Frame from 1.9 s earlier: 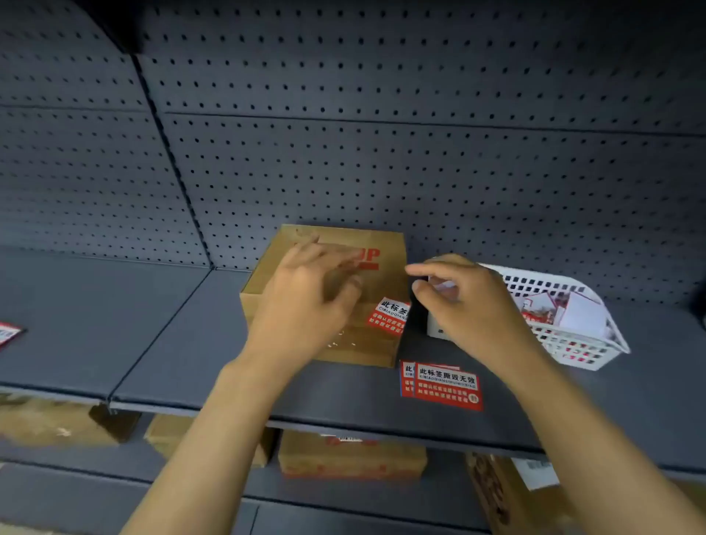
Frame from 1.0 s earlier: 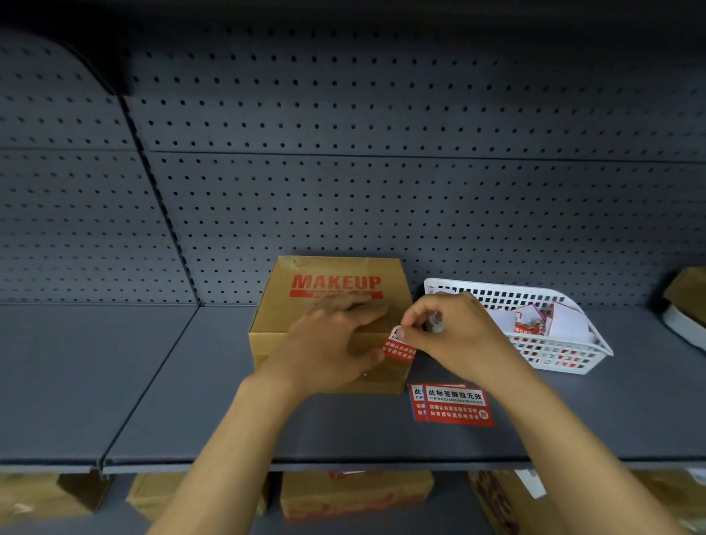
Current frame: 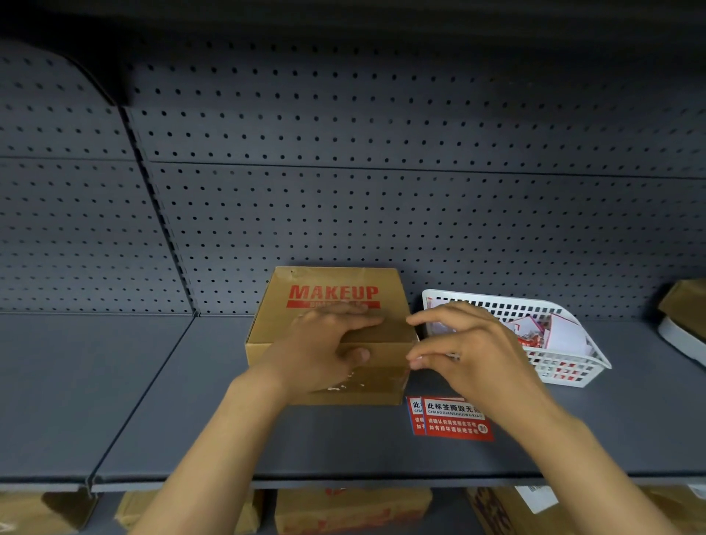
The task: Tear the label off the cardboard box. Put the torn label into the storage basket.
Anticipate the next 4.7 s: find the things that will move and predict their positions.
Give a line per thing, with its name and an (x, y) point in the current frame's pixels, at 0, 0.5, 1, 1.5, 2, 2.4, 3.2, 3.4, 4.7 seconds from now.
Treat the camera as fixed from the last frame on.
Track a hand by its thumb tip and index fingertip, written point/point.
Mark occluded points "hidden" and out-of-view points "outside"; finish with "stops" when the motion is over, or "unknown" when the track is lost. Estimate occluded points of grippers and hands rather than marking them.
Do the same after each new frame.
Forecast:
red and white sticker label: (415, 355) (434, 367) (532, 360) (557, 367) (545, 309) (562, 282) (550, 327) (548, 318) (507, 334)
left hand: (371, 345)/(384, 306) (371, 353)/(385, 313) (470, 338)/(453, 301) (520, 296)/(522, 304) (504, 282)/(508, 291) (543, 277)/(556, 292) (569, 303)/(564, 302) (549, 294)/(548, 290) (468, 256)/(465, 240)
right hand: (412, 364)/(407, 364) (454, 370)/(445, 373) (526, 328)/(519, 316) (531, 339)/(540, 244) (597, 310)/(612, 281) (587, 309)/(567, 273) (567, 317)/(559, 326) (564, 301)/(559, 300) (580, 260)/(562, 240)

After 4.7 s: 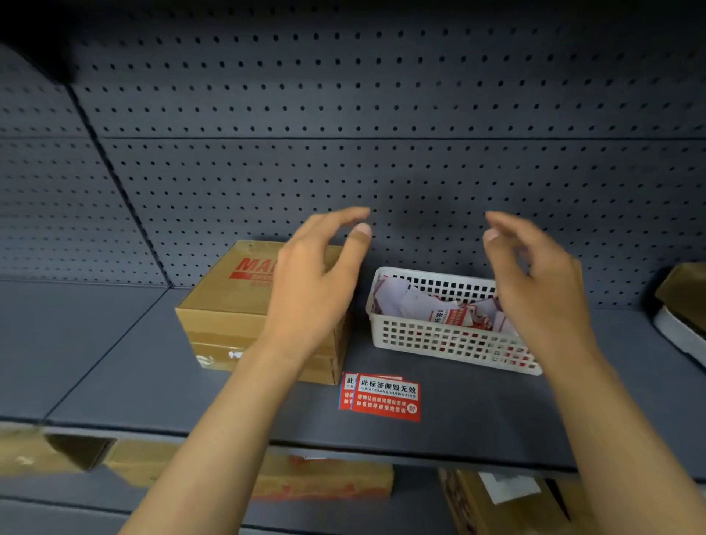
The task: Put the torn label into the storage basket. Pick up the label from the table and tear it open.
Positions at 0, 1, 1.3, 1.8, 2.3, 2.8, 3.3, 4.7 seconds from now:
red and white sticker label: (387, 397) (386, 397) (384, 396) (392, 398) (393, 387) (378, 374) (351, 339) (351, 345)
left hand: (360, 225)/(366, 209) (325, 375)/(336, 350) (370, 412)/(370, 375) (366, 431)/(349, 416) (362, 406)/(365, 387) (339, 344)/(350, 345) (337, 330)/(353, 322) (355, 332)/(363, 339)
right hand: (494, 230)/(485, 210) (382, 406)/(402, 390) (380, 404)/(402, 376) (395, 416)/(411, 374) (368, 407)/(376, 357) (362, 385)/(357, 339) (366, 332)/(361, 323) (366, 332)/(347, 336)

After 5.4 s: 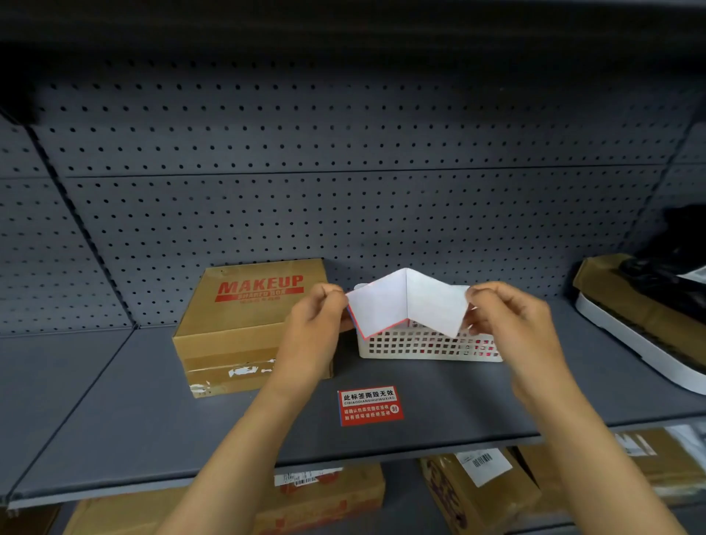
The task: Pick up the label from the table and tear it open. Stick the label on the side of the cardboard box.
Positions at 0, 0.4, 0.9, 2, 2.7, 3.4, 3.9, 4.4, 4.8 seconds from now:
red and white sticker label: (437, 302) (549, 275) (545, 270) (269, 348) (258, 361) stops
white sticker backing paper: (378, 304) (396, 293) hidden hidden hidden hidden hidden hidden hidden
left hand: (339, 296)/(347, 311) (378, 284)/(389, 292) (432, 263)/(432, 291) (241, 349)/(239, 337) (237, 361)/(203, 367) (237, 357)/(213, 359) (239, 348)/(219, 316) (247, 362)/(224, 316) (235, 369)/(222, 316)
right hand: (471, 297)/(458, 304) (577, 266)/(562, 269) (564, 267)/(559, 271) (297, 344)/(300, 349) (284, 357)/(291, 361) (276, 356)/(290, 362) (253, 347)/(287, 370) (257, 359)/(296, 376) (279, 356)/(319, 380)

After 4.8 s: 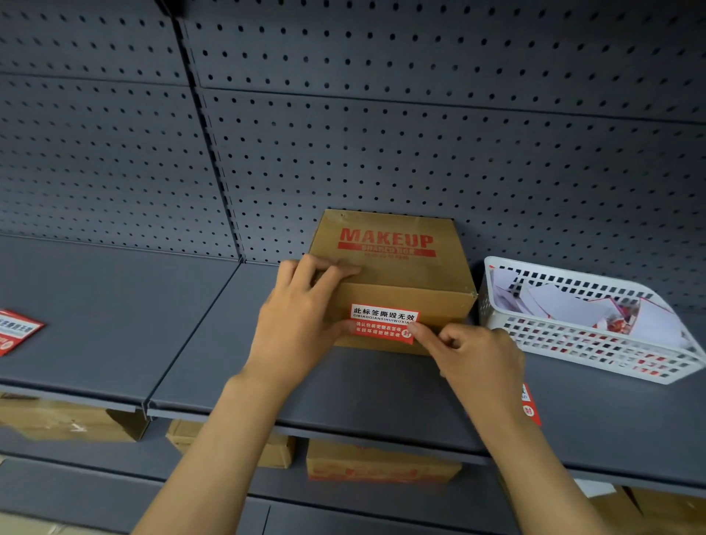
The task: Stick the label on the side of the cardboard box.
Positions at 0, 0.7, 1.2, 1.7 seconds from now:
left hand: (358, 329)/(352, 270) (369, 343)/(351, 272) (354, 337)/(349, 273) (344, 321)/(346, 267)
right hand: (412, 326)/(446, 360) (391, 339)/(427, 368) (400, 343)/(439, 371) (429, 352)/(470, 391)

